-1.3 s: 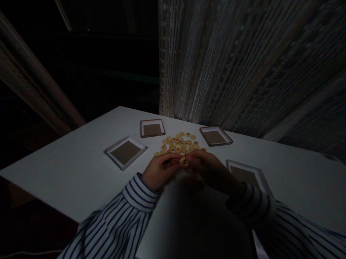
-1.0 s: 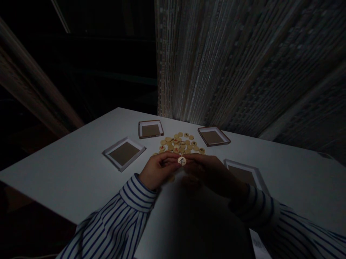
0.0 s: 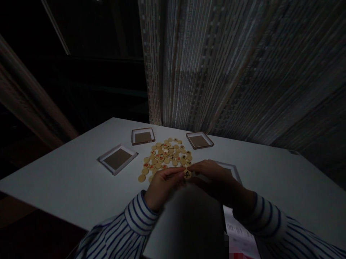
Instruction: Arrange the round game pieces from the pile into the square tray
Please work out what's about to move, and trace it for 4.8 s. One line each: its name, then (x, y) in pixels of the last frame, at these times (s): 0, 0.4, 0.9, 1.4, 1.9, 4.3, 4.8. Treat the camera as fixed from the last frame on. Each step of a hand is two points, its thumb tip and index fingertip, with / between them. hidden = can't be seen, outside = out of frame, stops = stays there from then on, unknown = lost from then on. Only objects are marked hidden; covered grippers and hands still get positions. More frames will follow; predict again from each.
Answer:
round wooden game piece with black character: (187, 174) (203, 191) (212, 182) (219, 174) (226, 167) hidden hidden
left hand: (186, 174)/(186, 170) (204, 190)/(205, 189) (217, 181)/(218, 179) (221, 177)/(223, 176) (212, 180)/(212, 172) (210, 186)/(212, 187) (210, 187)/(213, 187)
right hand: (193, 181)/(186, 173) (210, 199)/(204, 192) (222, 190)/(218, 176) (225, 183)/(217, 176) (229, 172)/(221, 163) (218, 175)/(212, 172) (219, 175)/(212, 173)

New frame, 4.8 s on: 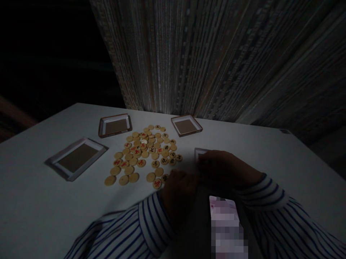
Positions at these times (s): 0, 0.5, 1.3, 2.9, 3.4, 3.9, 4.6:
left hand: (195, 183)/(198, 182) (195, 187)/(199, 184) (195, 188)/(198, 185) (195, 188)/(198, 185) (195, 188)/(198, 187) (195, 185)/(196, 187) (165, 152)/(165, 152)
right hand: (205, 167)/(197, 165) (204, 169)/(200, 169) (204, 168)/(201, 170) (204, 169)/(202, 174) (204, 169)/(201, 173) unknown

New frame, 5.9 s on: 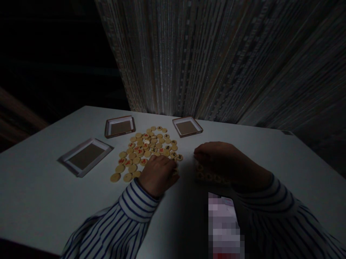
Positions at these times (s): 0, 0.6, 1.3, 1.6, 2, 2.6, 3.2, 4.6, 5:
round wooden game piece with black character: (176, 173) (177, 167) (179, 160) (182, 160) (184, 160) (192, 161) (203, 158) stops
left hand: (177, 176)/(175, 169) (176, 172)/(178, 166) (179, 165)/(182, 155) (182, 165)/(181, 155) (184, 165)/(182, 154) (194, 165)/(190, 156) (206, 165)/(202, 156) (204, 163)/(200, 158) (202, 163)/(200, 159)
right hand: (198, 156)/(198, 157) (197, 157)/(196, 157) (198, 158)/(196, 157) (199, 160)/(194, 158) (206, 163)/(199, 161) (216, 161)/(209, 159) (218, 160)/(212, 158) (210, 166)/(204, 160) (209, 167)/(204, 161)

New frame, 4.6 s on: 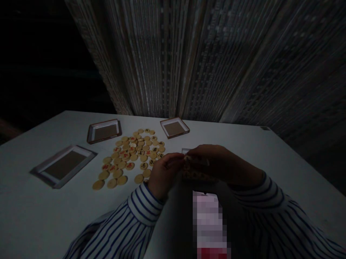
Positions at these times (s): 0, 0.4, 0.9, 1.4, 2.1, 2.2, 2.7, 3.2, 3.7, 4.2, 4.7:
round wooden game piece with black character: (188, 159) (188, 159) (188, 159) (193, 159) (195, 160) (195, 160) hidden hidden hidden hidden hidden
left hand: (186, 162)/(184, 157) (185, 162)/(184, 159) (185, 162)/(184, 159) (179, 163)/(183, 158) (181, 166)/(186, 162) (181, 166)/(186, 163) (182, 167)/(187, 165) stops
right hand: (192, 164)/(187, 159) (191, 166)/(187, 160) (191, 165)/(186, 160) (194, 164)/(191, 159) (197, 163)/(192, 159) (197, 163)/(193, 159) (197, 165)/(195, 162) (197, 165)/(195, 164) (196, 166)/(195, 166) stops

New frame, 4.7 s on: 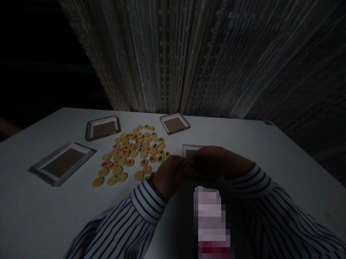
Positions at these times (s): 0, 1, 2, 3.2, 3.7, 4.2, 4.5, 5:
left hand: (184, 164)/(188, 162) (184, 164)/(187, 162) (183, 164)/(187, 161) (180, 159)/(183, 158) (170, 150)/(172, 149) (154, 140)/(155, 140) (143, 147)/(140, 149) (142, 162)/(144, 157)
right hand: (198, 163)/(196, 164) (199, 163)/(197, 166) (200, 163)/(195, 164) (197, 143)/(192, 142) (190, 130)/(184, 130) (170, 140)/(167, 140) (167, 143)/(168, 144) (164, 151)/(166, 153)

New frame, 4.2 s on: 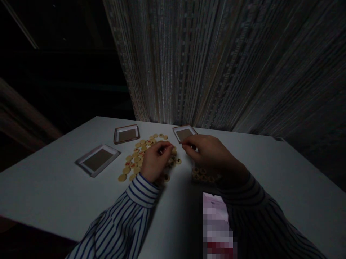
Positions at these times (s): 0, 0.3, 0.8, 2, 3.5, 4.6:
left hand: (172, 146)/(171, 146) (162, 151)/(159, 153) (159, 165)/(160, 161) (157, 167)/(161, 164) (170, 160)/(169, 153) (170, 157)/(172, 151)
right hand: (185, 146)/(182, 146) (182, 149)/(182, 150) (178, 156)/(179, 158) (178, 158)/(179, 159) (179, 156)/(179, 159) (178, 155)/(178, 157)

